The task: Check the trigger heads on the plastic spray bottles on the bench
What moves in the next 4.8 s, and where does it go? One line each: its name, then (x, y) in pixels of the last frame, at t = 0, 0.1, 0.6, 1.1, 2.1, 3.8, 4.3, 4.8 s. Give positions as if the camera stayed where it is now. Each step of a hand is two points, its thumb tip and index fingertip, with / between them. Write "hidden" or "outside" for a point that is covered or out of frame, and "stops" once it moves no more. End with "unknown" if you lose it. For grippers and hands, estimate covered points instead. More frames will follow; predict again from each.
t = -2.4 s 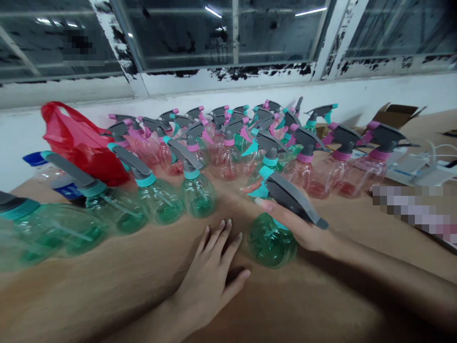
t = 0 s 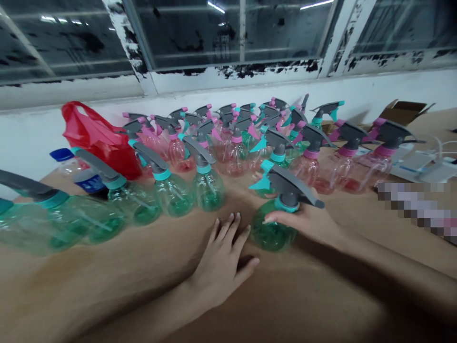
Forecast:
green spray bottle with grey and teal trigger head: (277, 210) (277, 210) (267, 202) (243, 176) (241, 170) stops
green spray bottle with grey and teal trigger head: (273, 160) (273, 160) (273, 160) (273, 160) (273, 160) (317, 258) (297, 227) (284, 205)
left hand: (257, 261)/(250, 229) (257, 260)/(250, 229) (245, 264)/(247, 246) (250, 281)/(252, 259) (256, 240)/(261, 222) (280, 284)/(268, 228) (250, 250)/(244, 222) (249, 248)/(243, 221)

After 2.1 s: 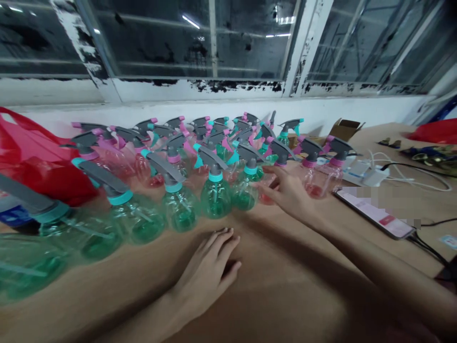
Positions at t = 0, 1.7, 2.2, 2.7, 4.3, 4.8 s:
green spray bottle with grey and teal trigger head: (247, 180) (290, 297) (270, 257) (256, 231) (253, 234) (253, 235)
left hand: (235, 261)/(240, 240) (262, 309)/(247, 248) (230, 273)/(223, 241) stops
right hand: (254, 184)/(261, 170) (263, 256)/(243, 240) unknown

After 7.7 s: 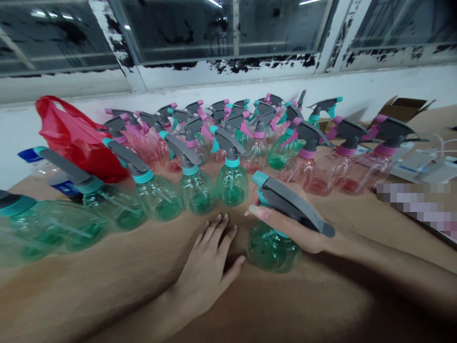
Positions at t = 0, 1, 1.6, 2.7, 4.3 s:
right hand: (253, 213)/(257, 215) (254, 215)/(246, 198) stops

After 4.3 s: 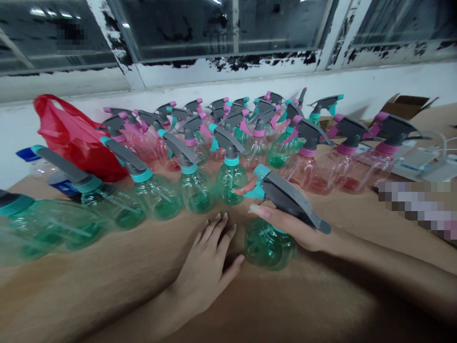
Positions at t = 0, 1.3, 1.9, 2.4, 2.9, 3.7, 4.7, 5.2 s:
green spray bottle with grey and teal trigger head: (272, 224) (276, 232) (277, 189) (269, 170) (266, 165) stops
pink spray bottle with grey and pink trigger head: (301, 161) (301, 161) (301, 161) (301, 161) (301, 161) (301, 161) (322, 213) (306, 282)
left hand: (240, 255)/(236, 227) (240, 254)/(235, 228) (247, 252)/(246, 230) (265, 244)/(264, 222) (265, 244)/(265, 222) (264, 240)/(266, 221) (307, 238)/(300, 190) unknown
right hand: (252, 213)/(245, 196) (266, 245)/(263, 198) (269, 204)/(280, 183) (259, 180)/(273, 158) (255, 174)/(273, 155) (310, 165)/(319, 160) (318, 228)/(329, 204) (264, 303)/(251, 224)

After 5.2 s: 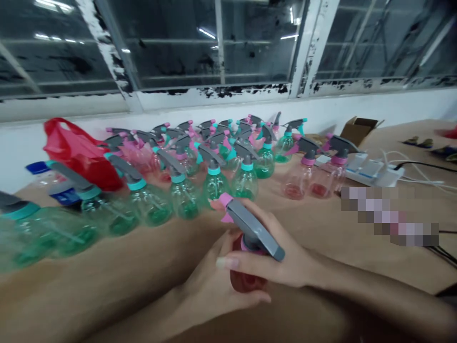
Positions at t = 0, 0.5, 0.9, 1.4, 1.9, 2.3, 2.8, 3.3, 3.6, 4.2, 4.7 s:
pink spray bottle with grey and pink trigger head: (248, 250) (216, 260) (221, 230) stops
right hand: (222, 269)/(218, 217) (186, 255)/(184, 237) (205, 217)/(202, 212) (207, 220)/(203, 209) (206, 218)/(210, 217) (209, 217)/(208, 214) (210, 218)/(208, 213) (210, 219)/(208, 213) (209, 218)/(207, 213) (209, 218)/(215, 223) (208, 218)/(208, 214)

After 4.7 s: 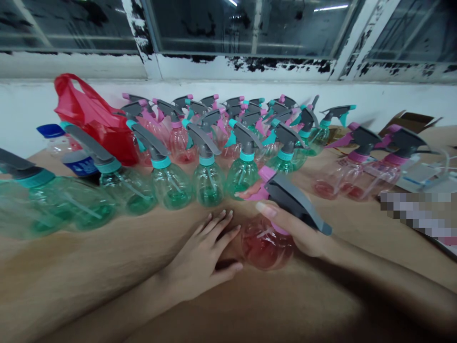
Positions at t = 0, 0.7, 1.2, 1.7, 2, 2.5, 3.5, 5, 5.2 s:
right hand: (256, 209)/(253, 203) (257, 209)/(253, 203) (257, 209)/(255, 204) (260, 207)/(262, 213) (258, 207)/(252, 200) (258, 206)/(254, 202) (257, 209)/(252, 201) stops

